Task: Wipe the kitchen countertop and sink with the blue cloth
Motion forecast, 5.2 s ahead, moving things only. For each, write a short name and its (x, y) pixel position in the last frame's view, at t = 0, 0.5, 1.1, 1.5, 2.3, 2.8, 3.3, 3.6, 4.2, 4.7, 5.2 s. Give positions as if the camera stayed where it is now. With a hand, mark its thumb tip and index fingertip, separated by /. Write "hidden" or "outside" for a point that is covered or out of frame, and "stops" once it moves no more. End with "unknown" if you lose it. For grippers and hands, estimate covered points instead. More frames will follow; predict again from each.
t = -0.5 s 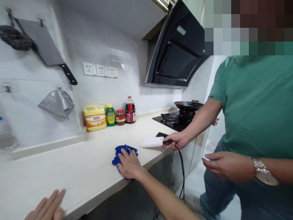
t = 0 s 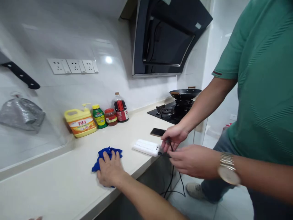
blue cloth: (108, 162) (104, 159) (103, 158) (105, 143) (95, 158) (95, 152) (109, 153) (110, 156) (107, 156) (109, 155) (123, 146)

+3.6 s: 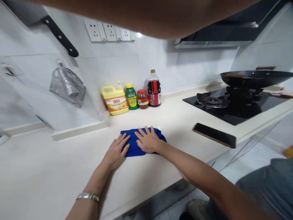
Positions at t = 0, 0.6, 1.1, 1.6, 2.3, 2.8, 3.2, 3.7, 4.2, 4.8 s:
blue cloth: (142, 142) (140, 142) (141, 141) (155, 134) (154, 145) (159, 126) (156, 123) (135, 140) (147, 176) (158, 167)
left hand: (128, 145)/(129, 136) (121, 142)/(119, 136) (118, 143)/(118, 137) (120, 145)/(120, 137) (119, 143)/(120, 138) (120, 144)/(120, 138) (120, 143)/(120, 137) (109, 133)/(113, 132) (112, 136)/(119, 136) (138, 153)/(136, 154)
right hand: (137, 142)/(135, 132) (137, 140)/(135, 132) (136, 141)/(135, 133) (150, 132)/(150, 125) (150, 145)/(148, 134) (155, 124)/(158, 118) (153, 121)/(157, 116) (132, 140)/(128, 133) (146, 175)/(136, 163) (174, 138)/(168, 137)

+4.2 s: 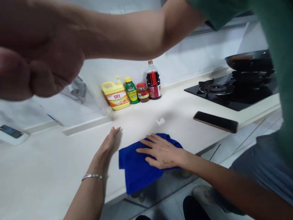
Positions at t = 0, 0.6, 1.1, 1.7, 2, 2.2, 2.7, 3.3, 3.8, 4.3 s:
blue cloth: (147, 161) (158, 153) (157, 142) (159, 112) (139, 120) (138, 129) (156, 158) (157, 157) (148, 125) (191, 110)
left hand: (114, 128)/(121, 128) (139, 142)/(137, 143) (121, 136)/(119, 131) (122, 137)/(120, 131) (118, 131)/(114, 126) (117, 131)/(114, 125) (117, 139)/(117, 133) (110, 146)/(108, 139) (109, 148)/(107, 139) (107, 148)/(106, 139)
right hand: (146, 160)/(137, 150) (172, 127)/(168, 127) (149, 143)/(144, 134) (149, 109)/(153, 105) (130, 120)/(132, 114) (126, 131)/(126, 124) (144, 161)/(138, 147) (147, 160)/(144, 143) (138, 126)/(139, 119) (182, 107)/(183, 102)

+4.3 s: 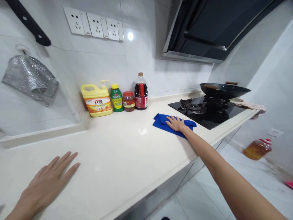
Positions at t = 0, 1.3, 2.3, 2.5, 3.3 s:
blue cloth: (174, 125) (113, 160) (176, 151) (163, 167) (145, 141)
right hand: (166, 121)/(167, 117) (100, 163)/(103, 148) (168, 151)/(165, 139) (157, 170)/(152, 152) (136, 141)/(135, 132)

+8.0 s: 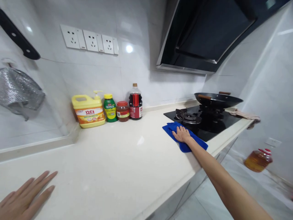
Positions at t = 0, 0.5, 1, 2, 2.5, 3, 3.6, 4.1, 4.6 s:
blue cloth: (184, 136) (169, 125) (154, 130) (168, 176) (161, 142) (105, 147) (95, 187) (17, 188) (32, 200)
right hand: (173, 131)/(178, 127) (161, 123)/(165, 120) (145, 127)/(150, 122) (155, 179)/(153, 160) (149, 137)/(156, 132) (88, 147)/(98, 136) (62, 204)/(62, 182) outside outside/(13, 197)

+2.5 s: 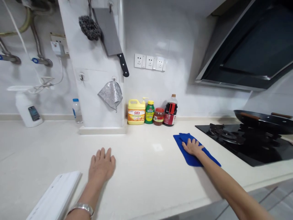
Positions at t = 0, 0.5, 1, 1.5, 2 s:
blue cloth: (195, 150) (145, 141) (146, 167) (101, 151) (109, 161)
left hand: (112, 158)/(108, 149) (112, 158)/(109, 150) (127, 153)/(128, 147) (124, 154)/(124, 157) (111, 150)/(112, 153)
right hand: (183, 142)/(189, 140) (135, 137)/(140, 131) (128, 170)/(124, 156) (87, 155)/(88, 145) (103, 171)/(100, 155)

